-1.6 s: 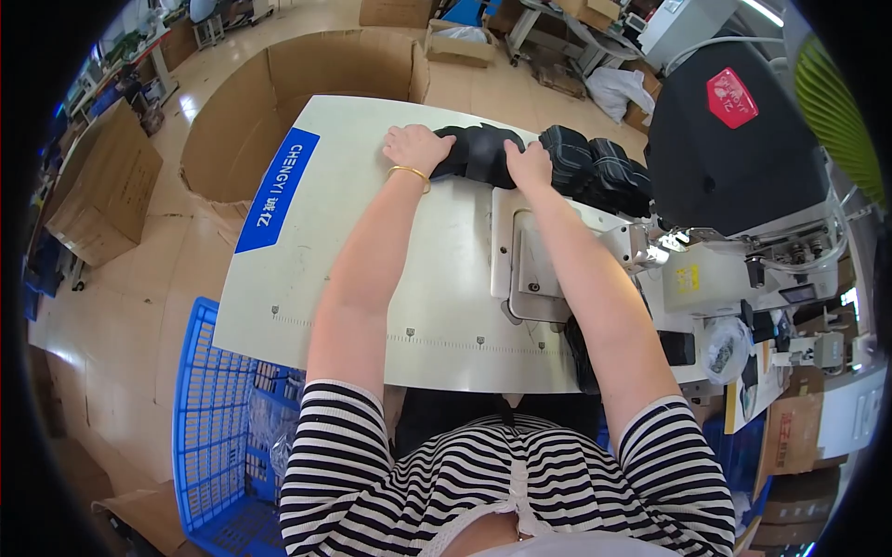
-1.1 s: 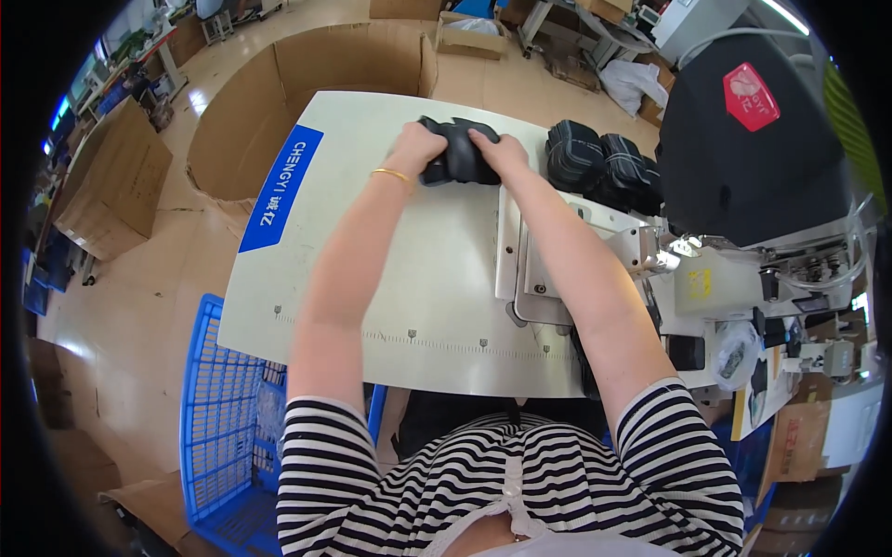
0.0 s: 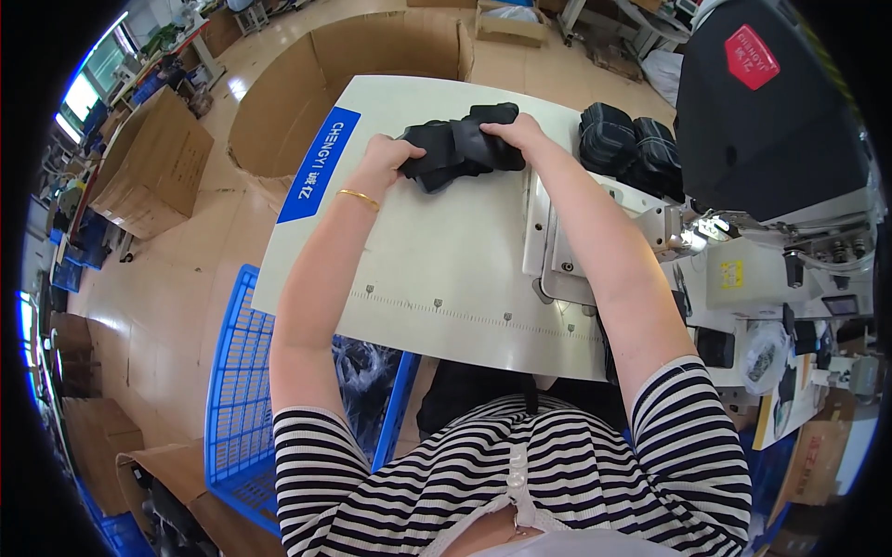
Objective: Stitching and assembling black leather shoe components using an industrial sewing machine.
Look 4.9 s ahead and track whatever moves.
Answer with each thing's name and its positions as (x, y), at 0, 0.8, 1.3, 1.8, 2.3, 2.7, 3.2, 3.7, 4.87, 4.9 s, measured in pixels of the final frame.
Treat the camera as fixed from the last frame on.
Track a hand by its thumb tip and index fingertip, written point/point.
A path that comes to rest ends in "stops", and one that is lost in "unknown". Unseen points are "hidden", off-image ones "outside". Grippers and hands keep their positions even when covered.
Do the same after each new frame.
stack of black leather pieces: (467, 142) (437, 144) (454, 122) (408, 188) (420, 219) (523, 110) (515, 142) (537, 137) stops
loose pile of black leather pieces: (443, 170) (438, 182) (469, 177) (469, 177) (469, 177) (469, 177) (452, 157) (440, 164) (442, 156) (444, 154)
left hand: (421, 149)/(409, 146) (404, 129)/(403, 139) (426, 134)/(380, 141) (404, 215)/(388, 188) (428, 229)/(408, 197) (420, 163)/(395, 142) (429, 161)/(430, 151) (404, 107)/(407, 99) (418, 144)/(401, 142) (416, 141)/(402, 141)
right hand: (479, 129)/(508, 125) (436, 129)/(465, 126) (456, 117)/(463, 109) (436, 192)/(441, 123) (444, 227)/(420, 184) (520, 99)/(534, 100) (510, 97)/(528, 92) (443, 84)/(436, 99) (456, 153)/(469, 144) (458, 150)/(469, 141)

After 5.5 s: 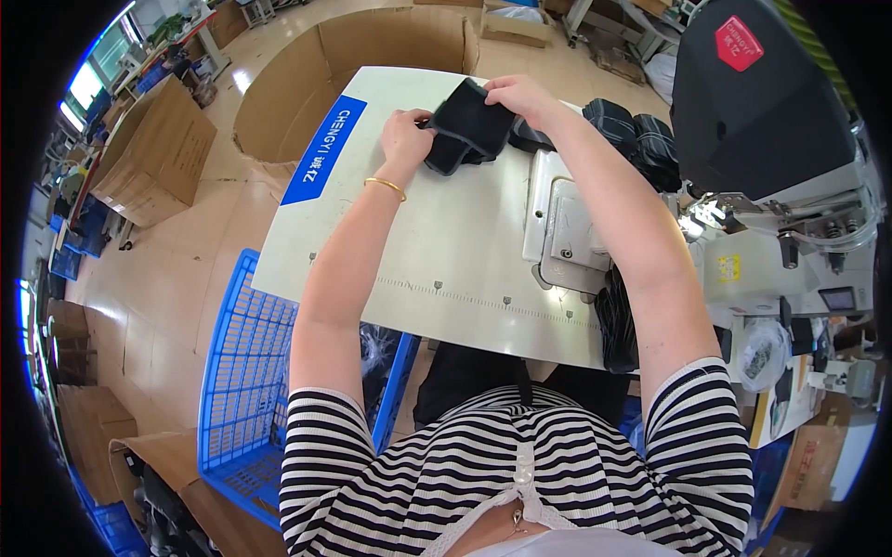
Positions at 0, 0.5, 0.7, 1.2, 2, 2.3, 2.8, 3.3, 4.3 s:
loose pile of black leather pieces: (460, 139) (453, 155) (446, 158) (456, 153) (444, 140) (455, 141) (455, 123) (472, 112) (542, 133)
left hand: (432, 129)/(426, 116) (418, 130)/(424, 121) (414, 130)/(418, 122) (417, 129)/(420, 124) (414, 110)/(415, 119) (456, 127)/(427, 119) (459, 142)/(444, 115) (478, 121)/(467, 108) (554, 110)/(525, 111)
right hand: (484, 98)/(475, 93) (450, 134)/(441, 139) (442, 133)/(434, 136) (465, 128)/(454, 127) (477, 145)/(465, 131) (467, 152)/(471, 160) (469, 146)/(491, 128) (486, 151)/(503, 99) (682, 334)/(671, 313)

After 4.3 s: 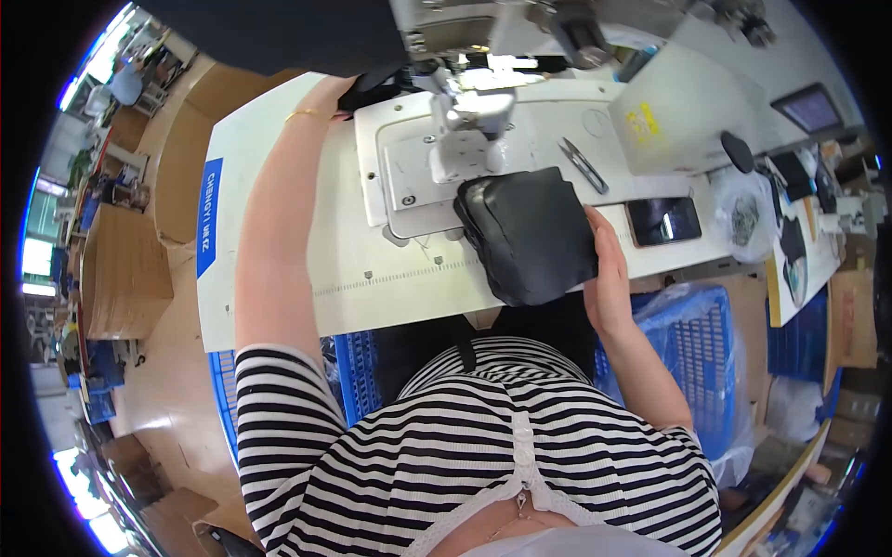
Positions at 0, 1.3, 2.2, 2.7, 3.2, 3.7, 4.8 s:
loose pile of black leather pieces: (374, 88) (342, 85) (362, 52) (381, 50) (363, 59) hidden hidden
stack of glossy black leather panels: (528, 235) (537, 225) (513, 233) (513, 233) (518, 232) (502, 229) (510, 231)
clear plastic bag: (296, 396) (296, 396) (296, 396) (296, 396) hidden hidden (291, 431)
left hand: (366, 62)/(351, 77) (505, 247)/(468, 200) (354, 49)/(352, 51) (377, 52)/(367, 54) (382, 150)/(355, 138) (489, 235)/(469, 212) (335, 439)/(323, 435)
right hand: (599, 230)/(583, 207) (549, 218)/(557, 185) (540, 244)/(537, 219) (591, 213)/(600, 178) (559, 225)/(571, 202) (543, 233)/(553, 212) (368, 434)/(355, 430)

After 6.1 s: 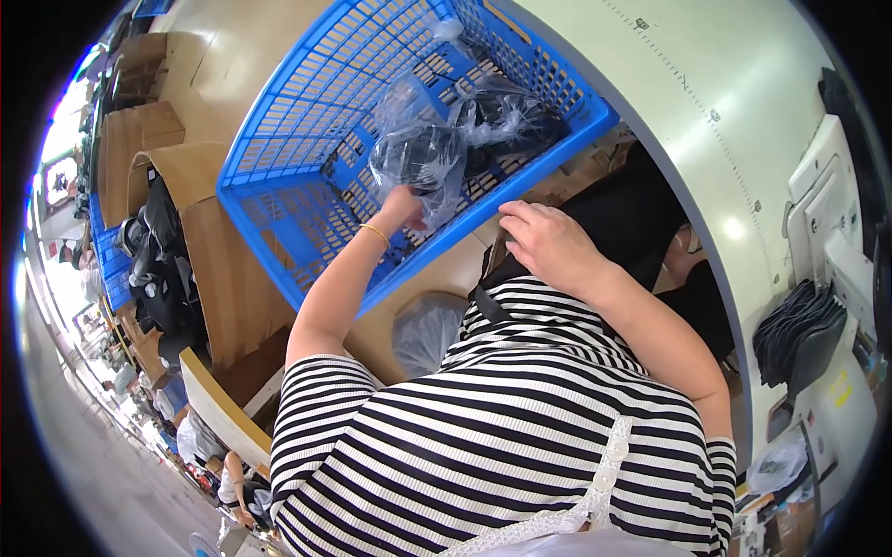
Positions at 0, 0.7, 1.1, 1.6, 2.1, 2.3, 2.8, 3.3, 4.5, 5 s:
bundle of matte black pieces with grey edges: (414, 162) (414, 162) (434, 149) (339, 213) (740, 343) (807, 464) (803, 391) (801, 303) (865, 336) (849, 377)
clear plastic bag: (415, 150) (428, 129) (441, 148) stops
white rubber band: hidden hidden hidden (336, 230) (653, 254) (744, 330) (695, 408) hidden hidden hidden
left hand: (421, 200)/(416, 199) (453, 154)/(427, 151) (469, 163)/(436, 146) (302, 213)/(315, 187) (539, 129)/(644, 133) (744, 262)/(764, 234) (779, 248)/(779, 235) (790, 184)/(779, 176) (785, 260)/(800, 184) (781, 284)/(808, 325)
right hand: (513, 247)/(507, 224) (529, 238)/(531, 232) (527, 238)/(530, 230) (526, 241)/(524, 229) (689, 309)/(726, 307) (741, 367)/(760, 370) (655, 457)/(667, 446) (780, 460)/(779, 462) (787, 324)/(835, 245) (808, 360)/(871, 317)

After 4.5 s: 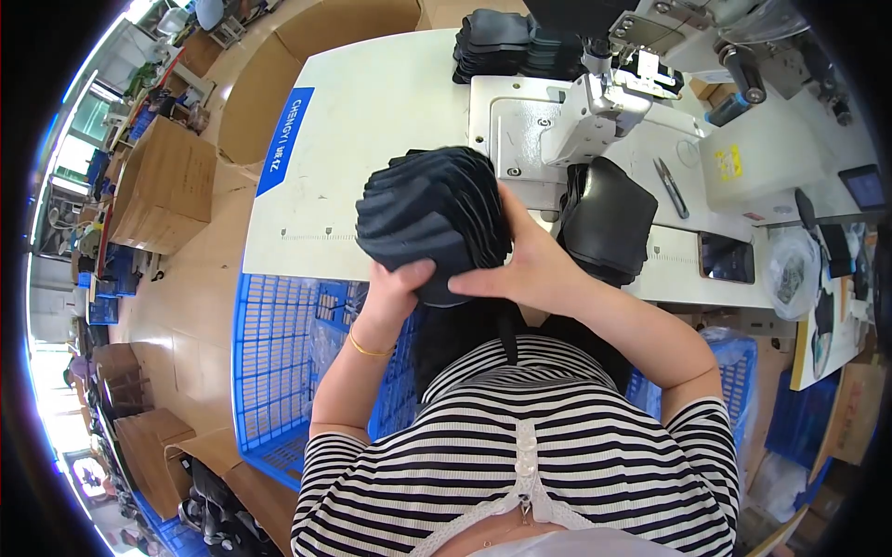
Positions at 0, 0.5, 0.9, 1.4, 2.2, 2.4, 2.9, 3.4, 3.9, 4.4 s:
bundle of matte black pieces with grey edges: (433, 223) (452, 253) (462, 255) (472, 259) (440, 248) (436, 227) (497, 221) (514, 218) (534, 220) (536, 221)
single matte black piece with grey edge: hidden hidden hidden hidden hidden hidden (493, 214) (514, 207) (530, 212) (524, 207)
single glossy black leather panel: (616, 213) (616, 213) (616, 213) (616, 213) (616, 213) (616, 213) (616, 213) (601, 206) stops
left hand: (423, 262)/(419, 203) (446, 268)/(460, 264) (450, 275)/(466, 247) (458, 280)/(485, 255) (438, 199)/(451, 176) (447, 163)/(456, 192) (517, 210)/(518, 203) (531, 201)/(522, 168) (532, 192)/(529, 172) (510, 262)/(514, 238)
right hand: (455, 282)/(479, 179) (510, 264)/(485, 175) (497, 250)/(486, 232) (501, 197)/(506, 208) (462, 195)/(437, 187) (483, 213)/(454, 213) (675, 217)/(665, 228) (612, 218)/(624, 174) (623, 209)/(641, 173) (632, 319)/(637, 323)

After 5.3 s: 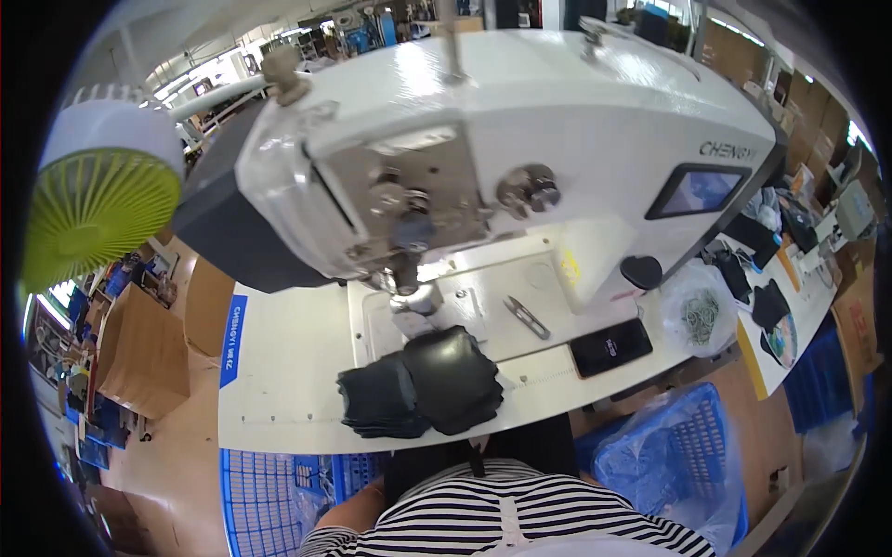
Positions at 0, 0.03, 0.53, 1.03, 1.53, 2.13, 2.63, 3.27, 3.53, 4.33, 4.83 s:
single matte black piece with grey edge: (378, 390) (378, 390) (378, 390) (378, 390) (396, 389) (389, 389) (388, 379) (394, 376) (397, 373) (377, 357) (382, 332)
single glossy black leather panel: (452, 372) (452, 372) (452, 372) (452, 372) (444, 371) (448, 372) (423, 379) (422, 390) (425, 398) (390, 395) (390, 374)
left hand: (360, 403)/(361, 400) (357, 399)/(359, 396) (376, 455)/(382, 453) (372, 376)/(368, 366) (393, 362)/(383, 354) (386, 363)/(384, 356) (398, 362)/(388, 356) (395, 347)/(391, 338) (391, 345)/(388, 336) (375, 321)/(375, 313) (387, 290)/(387, 280)
right hand: (555, 358)/(541, 366) (552, 357)/(538, 364) (572, 417)/(560, 420) (472, 352)/(478, 331) (459, 354)/(465, 333) (472, 344)/(474, 335) (415, 362)/(413, 351) (412, 352)/(411, 342) (410, 350)/(407, 340) (411, 364)/(410, 359) (412, 329)/(408, 333)

